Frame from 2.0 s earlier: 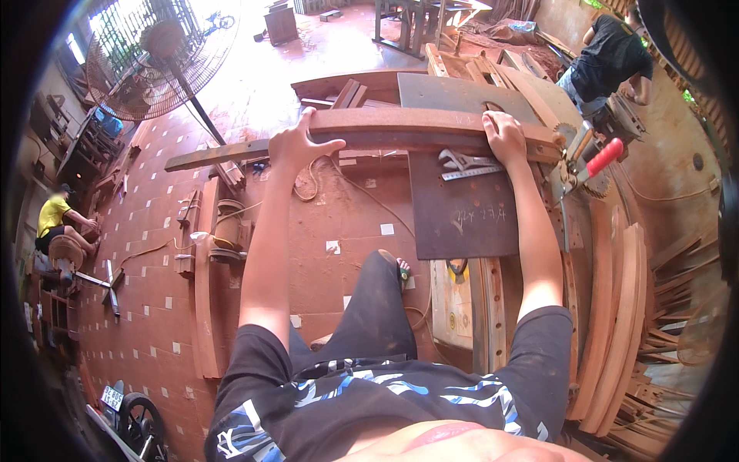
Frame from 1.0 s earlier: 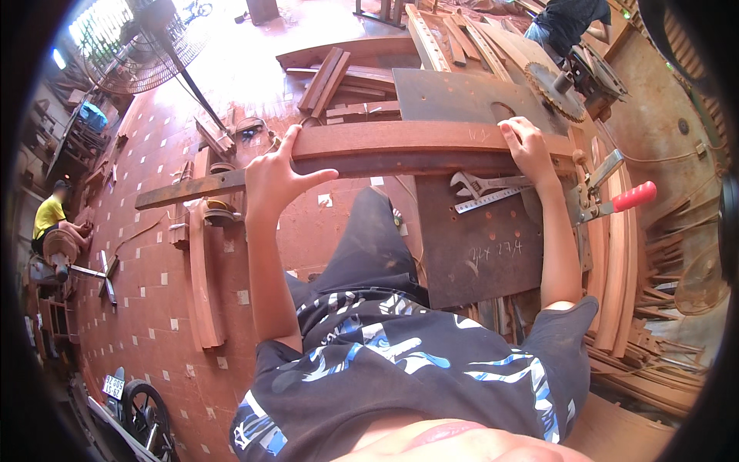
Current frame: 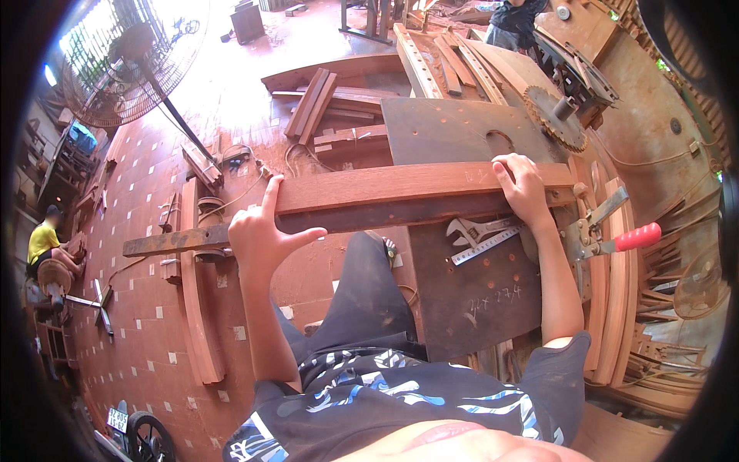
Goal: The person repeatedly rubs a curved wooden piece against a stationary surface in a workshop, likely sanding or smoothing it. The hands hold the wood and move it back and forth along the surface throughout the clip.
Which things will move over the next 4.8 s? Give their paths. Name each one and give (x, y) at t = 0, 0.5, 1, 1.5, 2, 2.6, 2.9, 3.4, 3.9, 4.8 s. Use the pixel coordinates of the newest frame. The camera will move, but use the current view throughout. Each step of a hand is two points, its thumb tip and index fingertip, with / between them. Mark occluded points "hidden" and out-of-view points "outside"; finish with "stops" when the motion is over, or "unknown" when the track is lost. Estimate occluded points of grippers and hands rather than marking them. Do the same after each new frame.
curved wooden piece: (421, 181) (423, 175) (422, 167) (419, 158) (422, 144) (442, 147) (425, 135) (432, 137) (428, 153) (364, 245)
metal sliding saw table with fence bar and clamp: (479, 275) (477, 269) (474, 266) (471, 259) (471, 253) (483, 241) (471, 240) (473, 246) (477, 260) (468, 365)
left hand: (326, 232)/(276, 178) (323, 223)/(273, 171) (323, 212)/(275, 160) (321, 204)/(275, 149) (317, 190)/(272, 138) (327, 169)/(283, 118) (325, 178)/(275, 124) (334, 186)/(280, 139) (325, 206)/(269, 153) (236, 280)/(199, 226)
right hand: (496, 165)/(497, 164) (493, 159)/(496, 157) (495, 153)/(498, 150) (497, 145)/(499, 142) (497, 134)/(500, 127) (518, 126)/(519, 129) (495, 126)/(497, 119) (499, 131)/(499, 125) (503, 141)/(505, 136) (509, 240)/(510, 201)

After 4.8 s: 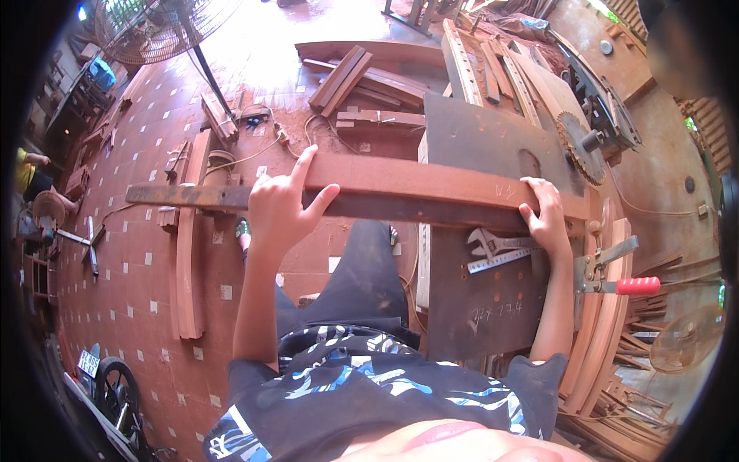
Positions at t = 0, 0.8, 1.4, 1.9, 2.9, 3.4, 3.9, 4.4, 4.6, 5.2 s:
left hand: (340, 190)/(308, 144) (329, 166)/(318, 170) (329, 170)/(321, 156) (325, 177)/(316, 152) (244, 165)/(244, 108) (287, 197)/(261, 126) (285, 209)/(254, 129) (294, 185)/(286, 154) (295, 177)/(309, 150) (353, 170)/(334, 150)
right hand: (521, 206)/(525, 180) (521, 211)/(529, 183) (525, 202)/(537, 183) (523, 209)/(537, 182) (537, 201)/(541, 183) (541, 201)/(544, 182) (543, 201)/(547, 182) (533, 202)/(539, 179) stops

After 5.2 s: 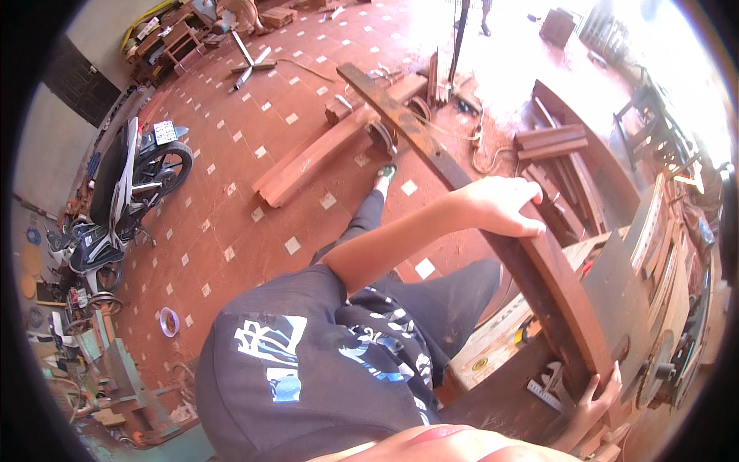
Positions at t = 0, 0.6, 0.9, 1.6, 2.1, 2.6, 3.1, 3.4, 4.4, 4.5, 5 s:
curved wooden piece: (572, 295) (576, 293) (572, 291) (577, 295) (579, 288) (578, 287) (572, 276) (569, 285) (568, 291) stops
left hand: (538, 231)/(535, 201) (539, 229)/(534, 194) (538, 225)/(544, 185) (530, 220)/(542, 187) (534, 223)/(540, 203) (535, 226)/(542, 204) (522, 219)/(537, 195) (527, 233)/(543, 207) (518, 242)/(556, 224) (521, 244)/(558, 228) (509, 227)/(546, 198)

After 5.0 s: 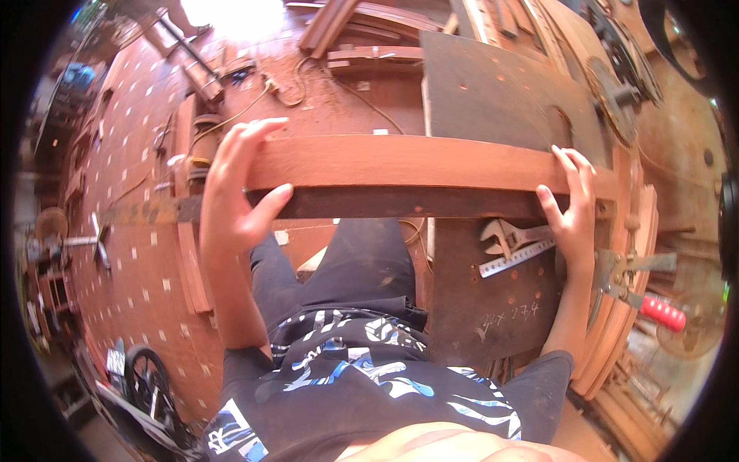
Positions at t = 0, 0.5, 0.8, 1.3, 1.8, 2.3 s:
curved wooden piece: (421, 162) (456, 100) (455, 48) outside outside outside
metal sliding saw table with fence bar and clamp: (494, 283) (499, 236) (500, 172) (494, 96) (481, 56) (475, 57)
left hand: (283, 190)/(279, 126) (281, 118)/(292, 69) (276, 22)/(278, 7) outside outside outside
right hand: (541, 187)/(557, 150) (531, 126)/(543, 97) (521, 63)/(535, 46) (518, 7)/(524, 3) outside outside

